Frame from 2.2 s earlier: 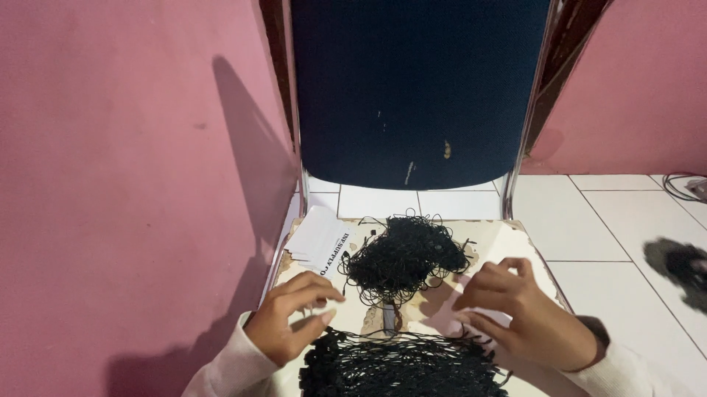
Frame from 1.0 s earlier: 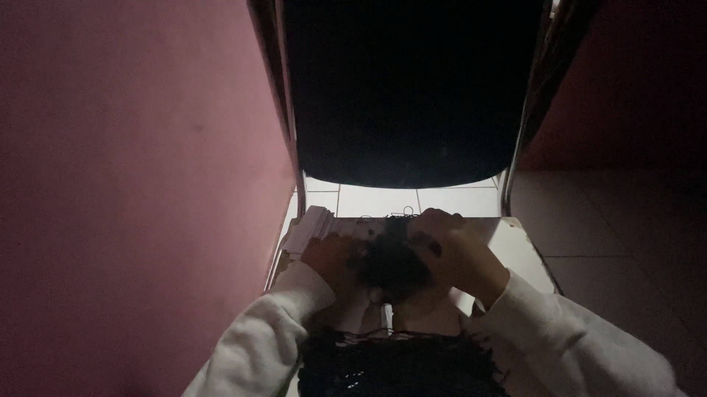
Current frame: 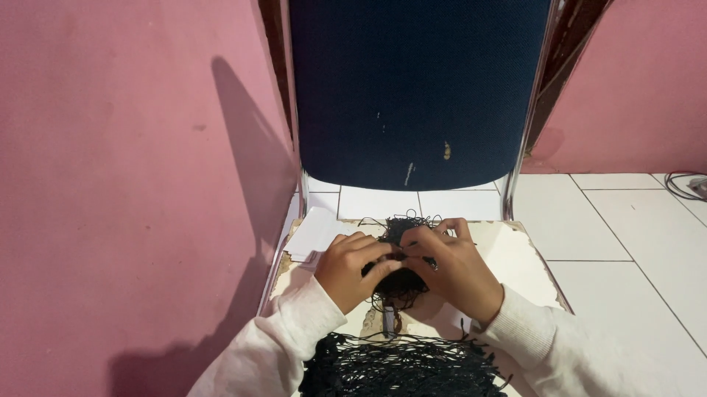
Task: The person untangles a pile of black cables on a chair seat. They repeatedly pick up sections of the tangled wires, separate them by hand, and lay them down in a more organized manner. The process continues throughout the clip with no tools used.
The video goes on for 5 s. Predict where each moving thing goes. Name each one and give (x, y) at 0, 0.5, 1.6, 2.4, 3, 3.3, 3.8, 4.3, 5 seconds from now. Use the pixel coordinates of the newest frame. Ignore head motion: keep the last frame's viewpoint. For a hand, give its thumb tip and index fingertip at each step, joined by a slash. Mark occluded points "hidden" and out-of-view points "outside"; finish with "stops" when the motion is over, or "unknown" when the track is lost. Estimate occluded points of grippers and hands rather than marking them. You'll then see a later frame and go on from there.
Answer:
black cord with plastic tab: hidden (390, 249) (396, 257) (358, 225) (383, 241) (364, 206) (384, 258) (383, 319) (390, 326)
left hand: (398, 264)/(394, 250) (384, 245)/(385, 251) (401, 260)/(390, 254) (295, 206)/(306, 208) (366, 240)/(368, 240) (279, 211)/(286, 209) (360, 253)/(362, 255) (326, 320)/(328, 317) (342, 336)/(352, 318)
right hand: (406, 261)/(403, 244) (405, 251)/(402, 246) (401, 251)/(397, 252) (406, 243)/(407, 239) (391, 275)/(383, 250) (417, 234)/(409, 229) (405, 272)/(390, 258) (455, 319)/(452, 320) (457, 332)/(432, 327)

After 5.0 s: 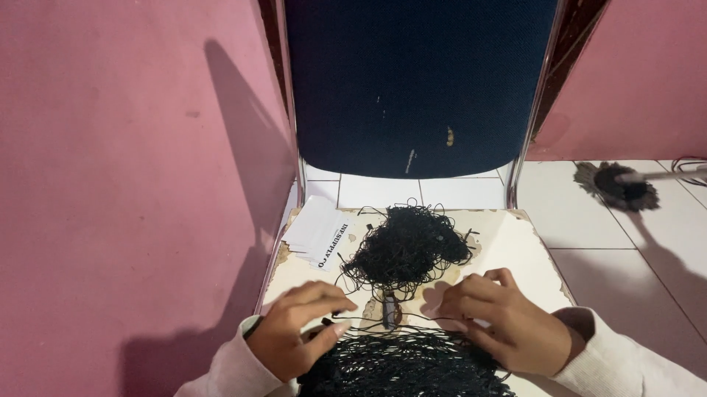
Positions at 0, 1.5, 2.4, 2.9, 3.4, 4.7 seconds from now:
bundle of straightened black cords: (398, 364) (391, 383) (403, 380) stops
black cord with plastic tab: (392, 316) hidden (396, 355) stops
left hand: (344, 326)/(354, 309) (350, 379)/(352, 368) (375, 272)/(364, 277) (353, 256)/(356, 253) (326, 298)/(360, 308) (412, 244)/(414, 239)
right hand: (461, 323)/(435, 318) outside/(444, 381) (424, 288)/(412, 287) (419, 247)/(420, 245) (421, 326)/(370, 333) (387, 258)/(391, 260)

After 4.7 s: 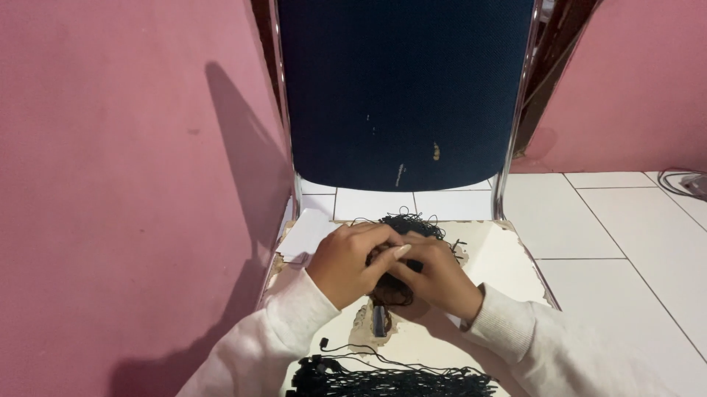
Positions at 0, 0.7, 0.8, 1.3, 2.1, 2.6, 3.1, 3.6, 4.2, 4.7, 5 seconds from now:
left hand: (402, 251)/(404, 246) (370, 231)/(372, 225) (370, 232)/(373, 230) (379, 238)/(385, 237) (379, 243)/(380, 229) (386, 248)/(387, 229) (376, 241)/(379, 227) (383, 257)/(385, 252) (381, 246)/(384, 236) (382, 243)/(382, 222) (375, 277)/(412, 234)
right hand: (379, 264)/(383, 267) (426, 207)/(416, 208) (423, 211)/(412, 212) (376, 273)/(375, 256) (390, 264)/(392, 255) (390, 266)/(393, 252) (401, 253)/(399, 244) (440, 232)/(434, 216) (409, 252)/(412, 237) (426, 233)/(431, 240) (428, 234)/(419, 250)

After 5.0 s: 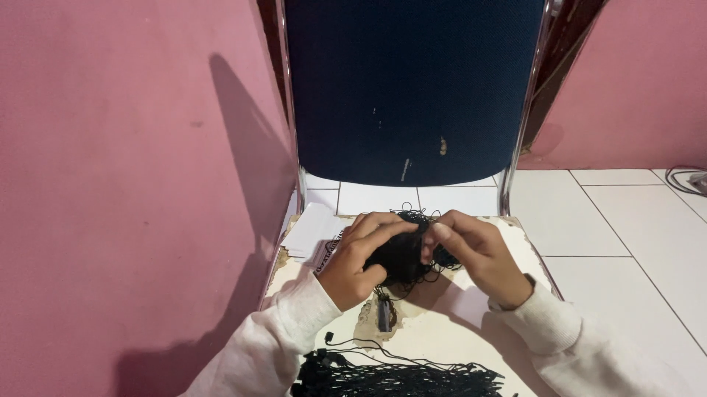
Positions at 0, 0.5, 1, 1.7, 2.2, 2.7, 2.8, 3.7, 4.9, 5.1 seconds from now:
black cord with plastic tab: (426, 229) (421, 253) (430, 253) (408, 347) (402, 355) (406, 348) stops
black cord with plastic tab: hidden hidden hidden hidden hidden hidden hidden (378, 270) (374, 246) (370, 249)
left hand: (376, 272)/(414, 229) (421, 281)/(417, 226) (391, 264)/(398, 272) (349, 341)/(361, 342) (330, 338)/(360, 336) (347, 332)/(344, 333) (342, 312)/(342, 315) (367, 279)/(374, 274) (382, 241)/(372, 238) (377, 233)/(367, 232)
right hand: (430, 229)/(421, 245) (424, 251)/(410, 257) (469, 235)/(463, 245) (468, 358)/(474, 360) (478, 371)/(463, 375) (477, 351)/(471, 358) (484, 327)/(458, 334) (395, 255)/(387, 241) (374, 269)/(363, 246) (373, 267)/(374, 264)

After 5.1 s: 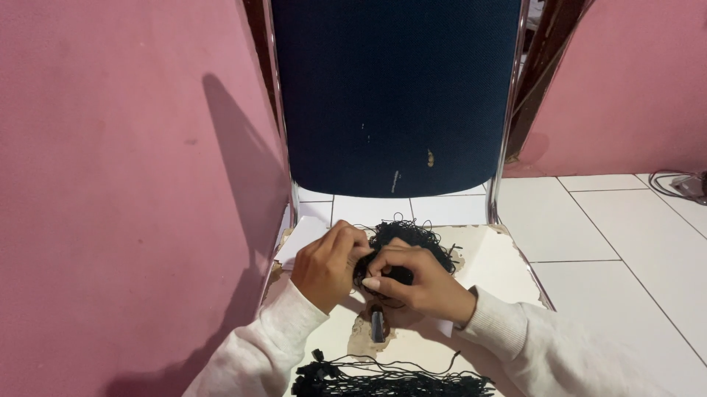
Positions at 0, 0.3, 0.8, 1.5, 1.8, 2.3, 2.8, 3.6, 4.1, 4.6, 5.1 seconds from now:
tangled pile of black cords: (401, 259) (398, 260) (394, 262) (394, 260) (394, 260) (394, 260) (394, 260) (394, 260) (394, 260) (390, 255) (386, 253)
black cord with plastic tab: (363, 265) (339, 239) (364, 228) (376, 272) (382, 324) (393, 333) (394, 333) (379, 359) (376, 352) stops
left hand: (369, 248)/(359, 248) (281, 211)/(295, 215) (300, 216)/(310, 219) (330, 284)/(339, 273) (321, 316)/(323, 313) (336, 334)/(337, 322) (356, 335)/(343, 330) (307, 349)/(317, 363) (272, 317)/(331, 291) (364, 296)/(349, 275) (354, 268)/(346, 259)
right hand: (367, 283)/(367, 279) (379, 260)/(378, 260) (409, 222)/(405, 221) (438, 284)/(426, 269) (459, 327)/(447, 319) (451, 346)/(442, 341) (451, 340)/(443, 344) (482, 372)/(436, 374) (479, 325)/(434, 329) (377, 276)/(378, 266) (392, 249)/(383, 247)

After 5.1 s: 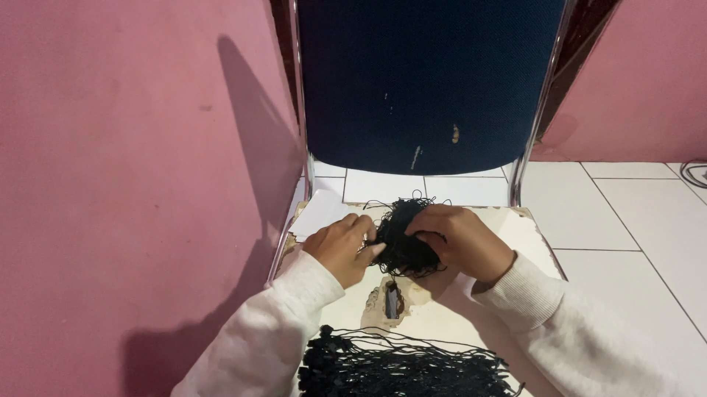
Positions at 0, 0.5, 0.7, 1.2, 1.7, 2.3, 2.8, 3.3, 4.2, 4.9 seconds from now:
black cord with plastic tab: hidden hidden hidden (397, 242) (394, 230) (410, 216) (409, 209) (402, 199) (398, 336) (411, 334)
left hand: (378, 251)/(370, 241) (366, 280)/(363, 254) (389, 248)/(380, 246) (395, 242)/(406, 233) (383, 232)/(395, 225) (382, 244)/(399, 238) (373, 228)/(391, 229) (349, 221)/(351, 197) (309, 322)/(337, 329) (388, 277)/(406, 263)
right hand: (418, 234)/(408, 231) (397, 260)/(401, 215) (388, 267)/(383, 232) (391, 250)/(386, 234) (390, 244)/(387, 239) (421, 205)/(420, 203) (436, 196)/(433, 195) (456, 189)/(455, 182) (473, 347)/(470, 348) (461, 256)/(449, 259)

